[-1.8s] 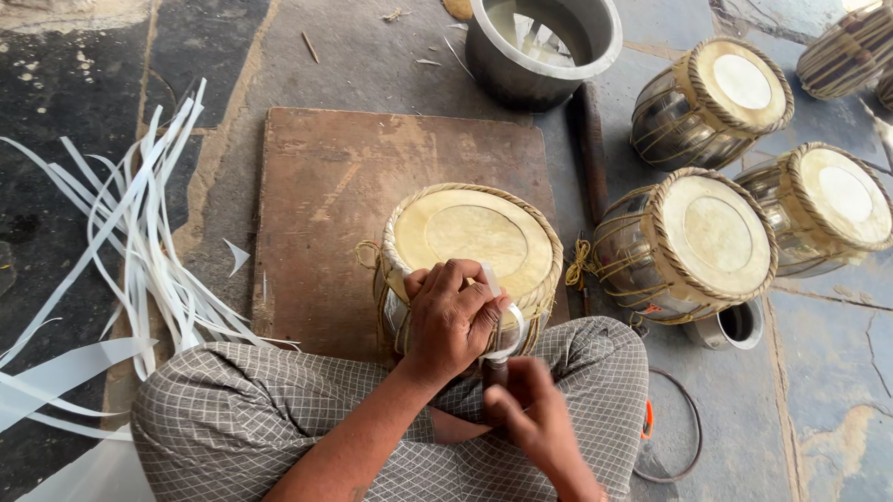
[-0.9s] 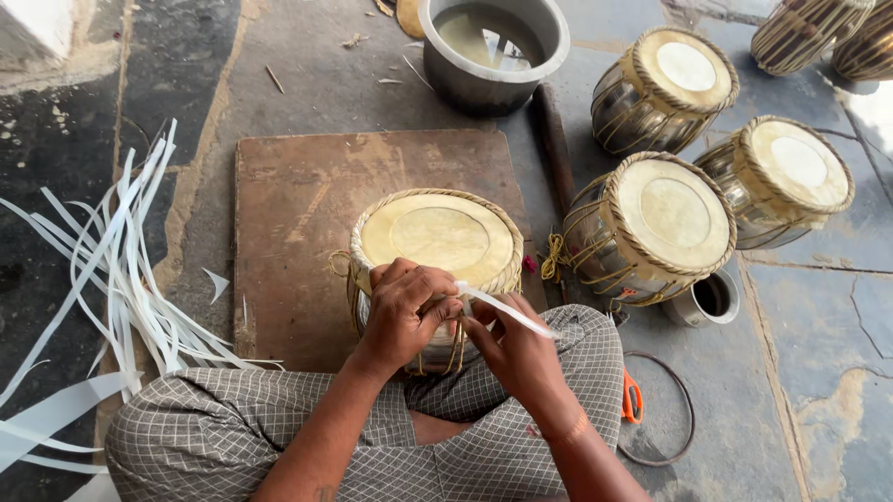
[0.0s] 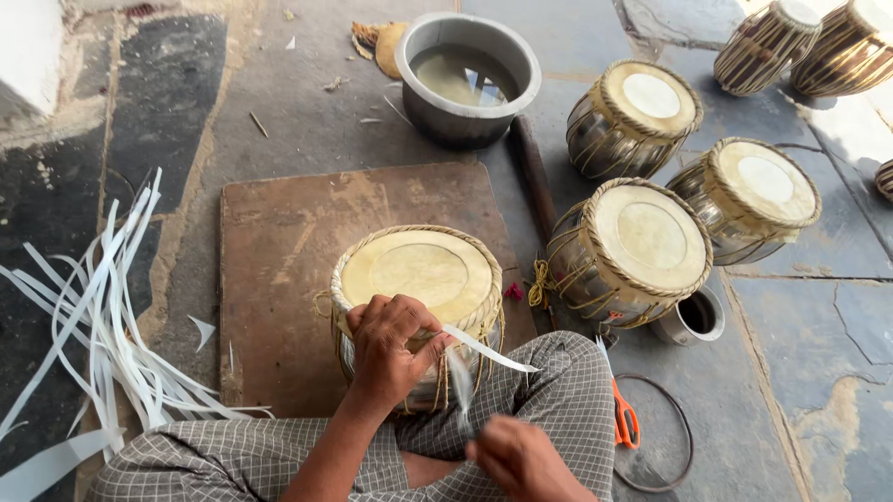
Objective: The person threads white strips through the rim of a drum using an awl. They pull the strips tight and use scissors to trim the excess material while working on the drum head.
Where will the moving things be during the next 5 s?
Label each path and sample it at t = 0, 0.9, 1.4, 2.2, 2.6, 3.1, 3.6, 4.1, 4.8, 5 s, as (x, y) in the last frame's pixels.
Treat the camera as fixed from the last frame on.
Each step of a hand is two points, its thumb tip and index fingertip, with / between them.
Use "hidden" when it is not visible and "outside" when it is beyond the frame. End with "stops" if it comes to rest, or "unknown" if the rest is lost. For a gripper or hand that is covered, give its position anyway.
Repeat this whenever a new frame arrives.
metal drum with cream head and braided rim: (419, 298) (410, 290) (404, 282) (395, 282) (390, 290) (402, 299) (398, 291) stops
wooden-handled awl: hidden (503, 386) (507, 372) (468, 360) (448, 391) (462, 406) stops
white lacing strip: (481, 349) (422, 280) (433, 274) (412, 276) (448, 351) (453, 356) (439, 325) (418, 319) (425, 320) (430, 318)
left hand: (455, 337)/(438, 328) (428, 292)/(419, 301) (441, 302)/(422, 298) (445, 314)/(406, 296) (424, 311)/(417, 301) (437, 332)/(434, 331) (429, 322)/(431, 312) (435, 327)/(428, 321) (443, 328)/(433, 321) (447, 332)/(430, 323)
right hand: (472, 452)/(499, 456) (499, 407)/(501, 354) (510, 396)/(496, 349) (470, 380)/(472, 334) (462, 394)/(456, 364) (472, 375)/(463, 368) (455, 318)/(444, 289) (459, 320)/(459, 281) (446, 329)/(446, 318) (453, 323)/(460, 322)

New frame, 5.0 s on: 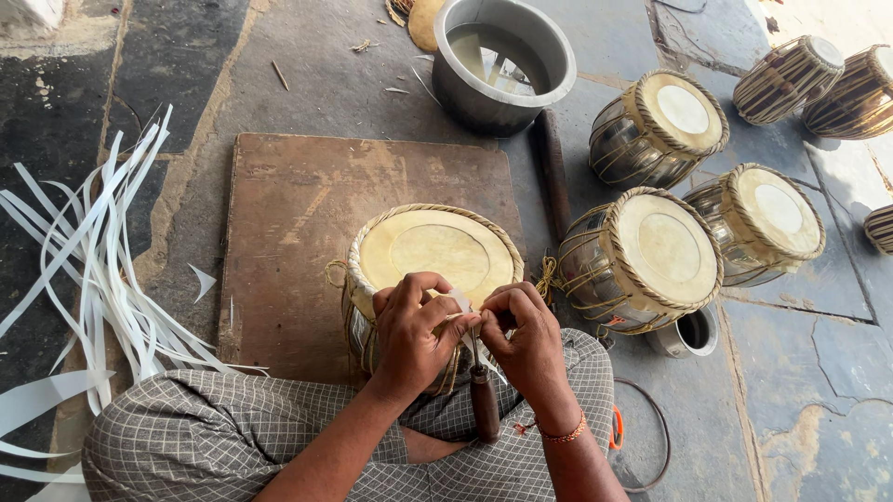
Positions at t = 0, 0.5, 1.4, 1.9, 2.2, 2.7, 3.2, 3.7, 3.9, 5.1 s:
metal drum with cream head and braided rim: (435, 272) (442, 274) (448, 276) (449, 269) (452, 267) (459, 267) (453, 272) (452, 274) (455, 274) (452, 290)
wooden-handled awl: (483, 396) (500, 409) hidden hidden hidden hidden hidden hidden hidden (639, 372)
white lacing strip: (462, 304) (478, 304) (481, 314) (482, 315) (489, 336) (489, 345) (484, 325) (492, 346) (490, 326) (462, 390)
left hand: (480, 322)/(463, 310) (485, 320)/(474, 314) (480, 324)/(477, 317) (482, 324)/(481, 290) (483, 322)/(484, 285) (494, 319)/(493, 308) (485, 324)/(474, 312) (487, 322)/(476, 318) (488, 322)/(487, 314) (469, 352)/(458, 340)
right hand: (484, 312)/(490, 312) (474, 412)/(466, 378) (477, 331)/(496, 335) (477, 334)/(493, 344) (505, 360)/(525, 364) (498, 368)/(516, 377) (477, 347)/(496, 350) (494, 352)/(511, 352) (489, 340)/(510, 348) (689, 345)/(677, 307)

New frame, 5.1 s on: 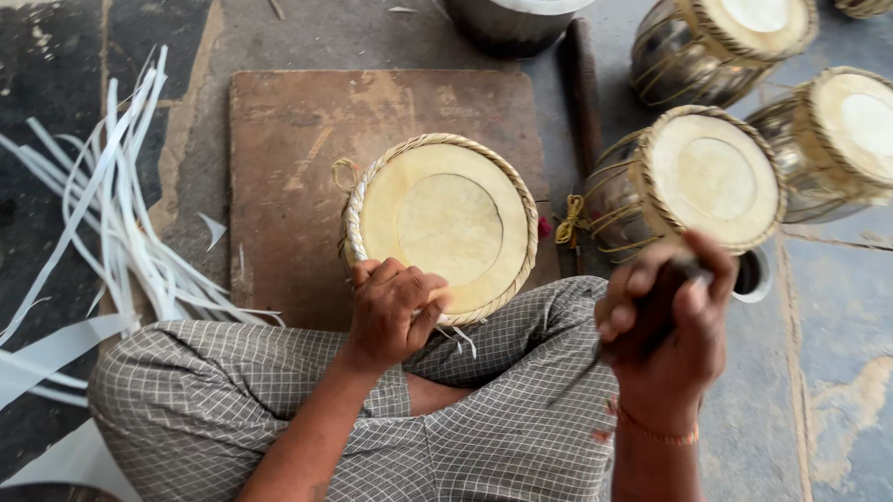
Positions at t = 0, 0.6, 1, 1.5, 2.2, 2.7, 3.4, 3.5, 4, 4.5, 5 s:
metal drum with cream head and braided rim: (441, 233) (420, 219) (420, 220) (420, 212) (415, 208) (421, 220) (428, 229) stops
wooden-handled awl: (639, 323) (473, 204) (434, 193) (491, 220) (398, 185) (423, 235) (433, 249) stops
white lacing strip: (460, 339) (460, 339) (460, 339) (460, 339) (460, 339) (460, 339) (436, 327) (434, 350) (419, 344) (416, 335) (409, 340)
left hand: (452, 299)/(442, 287) (419, 282)/(418, 268) (418, 278)/(418, 264) (436, 296)/(417, 266) (414, 274)/(410, 259) (413, 264)/(416, 258) (429, 316)/(414, 323) (430, 317)/(416, 325) (422, 330)/(410, 333) (408, 330)/(410, 338) (417, 348)/(422, 337)
right hand: (698, 294)/(690, 248) (521, 178)/(523, 168) (465, 186)/(492, 160) (555, 176)/(555, 186) (429, 154)/(423, 180) (460, 197)/(432, 203) (434, 362)/(431, 350) (451, 326)/(458, 304) (457, 321)/(466, 304) (430, 354)/(421, 363) (420, 348)/(429, 341)

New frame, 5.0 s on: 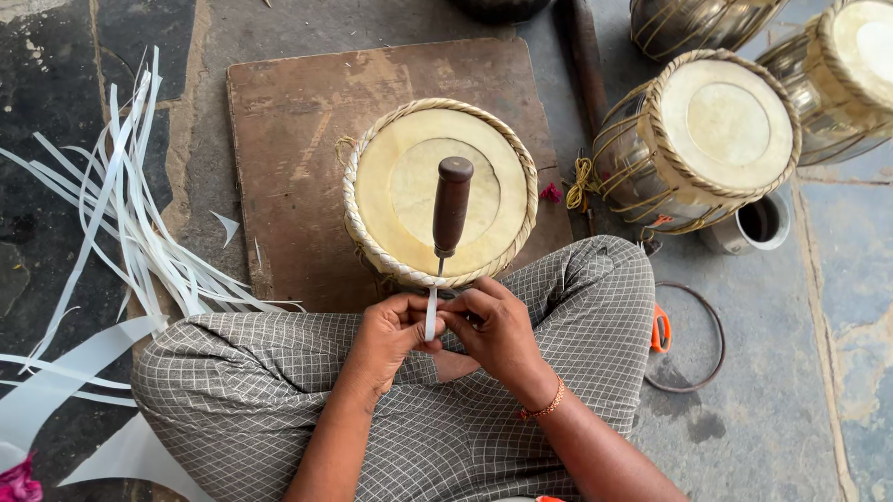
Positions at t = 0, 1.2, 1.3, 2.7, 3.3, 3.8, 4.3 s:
metal drum with cream head and braided rim: (441, 197) (441, 197) (441, 197) (424, 181) (438, 195) stops
wooden-handled awl: (449, 212) (449, 212) (449, 212) (434, 157) hidden hidden hidden
white lacing strip: (431, 312) (421, 311) (422, 308) (449, 290) (470, 293) (464, 283) (463, 267)
left hand: (439, 319)/(443, 309) (423, 306)/(422, 303) (420, 304)/(423, 298) (437, 278)/(460, 264) (445, 285)/(455, 260) (439, 273)/(431, 243) (444, 276)/(440, 251)
right hand: (443, 318)/(451, 311) (456, 321)/(457, 311) (459, 313)/(460, 303) (461, 112)/(436, 70) (478, 406)/(455, 388) (454, 269)/(459, 261) (456, 266)/(467, 249)

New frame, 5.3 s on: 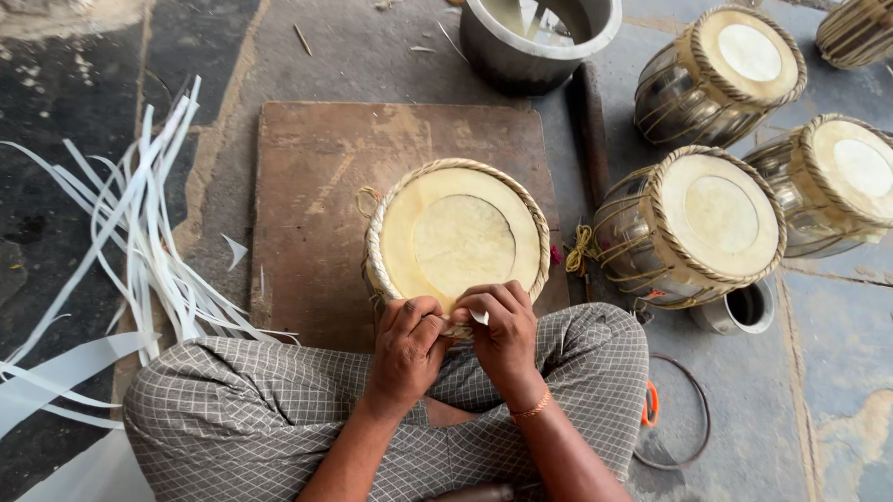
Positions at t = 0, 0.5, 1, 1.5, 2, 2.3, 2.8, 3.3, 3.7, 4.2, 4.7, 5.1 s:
wooden-handled awl: (472, 495) (472, 495) (472, 495) (472, 495) (507, 403) (529, 346) (567, 249) (494, 243) (463, 269) (473, 262) stops
white lacing strip: (477, 318) (470, 309) (467, 334) (460, 358) (476, 336) (476, 336) (476, 336) (476, 336) (476, 336) (476, 336) (451, 349) (447, 343)
left hand: (455, 333)/(449, 322) (450, 329)/(443, 318) (449, 334)/(445, 317) (459, 349)/(443, 313) (451, 327)/(442, 308) (453, 324)/(446, 299) (475, 311)/(466, 308) (465, 310)/(465, 305) (457, 304)/(454, 302) (461, 295)/(455, 294) (457, 280)/(454, 268) (455, 359)/(451, 368)
right hand: (457, 308)/(460, 306) (486, 287)/(485, 291) (463, 362)/(477, 366) (488, 360)/(471, 362) (457, 440)/(443, 408) (450, 456)/(418, 408) (600, 208)/(613, 191) (519, 211)/(513, 199) (458, 207)/(441, 217) (504, 231)/(500, 225) (453, 382)/(456, 383) (435, 389)/(437, 401)

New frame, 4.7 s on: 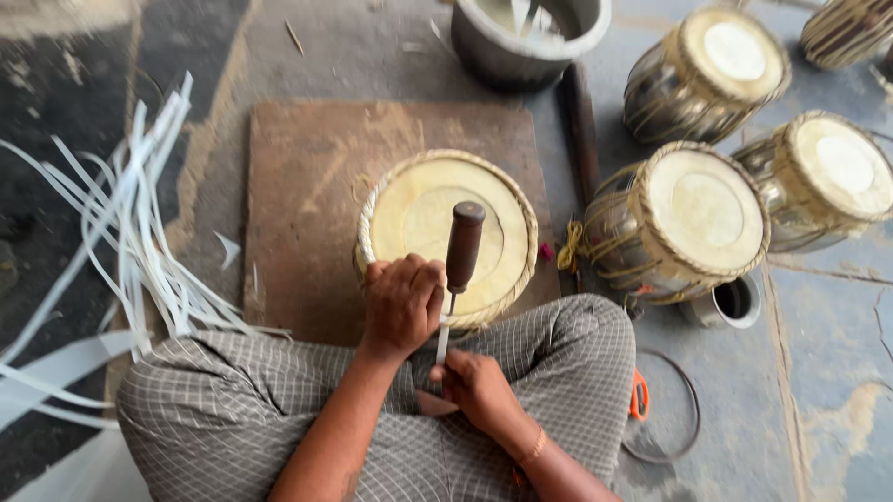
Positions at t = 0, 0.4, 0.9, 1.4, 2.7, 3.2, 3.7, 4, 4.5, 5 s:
wooden-handled awl: (462, 251) (462, 251) (462, 251) (462, 251) (442, 240) (442, 234) (441, 232) (442, 233) (443, 231) (448, 241)
white lacing strip: (442, 343) (438, 337) (436, 349) (430, 347) (410, 352) (411, 351) (409, 351) (407, 352) (412, 349) (421, 341)
left hand: (447, 272)/(443, 261) (446, 351)/(441, 360) (431, 345)/(438, 353) (431, 349)/(435, 343) (409, 343)/(410, 337) (411, 345)/(413, 338) (409, 344)/(410, 337) (405, 345)/(408, 337) (411, 345)/(416, 338) (411, 337)/(409, 332)
right hand: (444, 376)/(447, 377) (426, 382)/(428, 395) (445, 368)/(447, 361) (479, 365)/(475, 341) (426, 224)/(427, 202) (427, 222)/(427, 199) (425, 222)/(426, 199) (426, 221)/(425, 199) (427, 220)/(427, 198) (440, 225)/(445, 197)

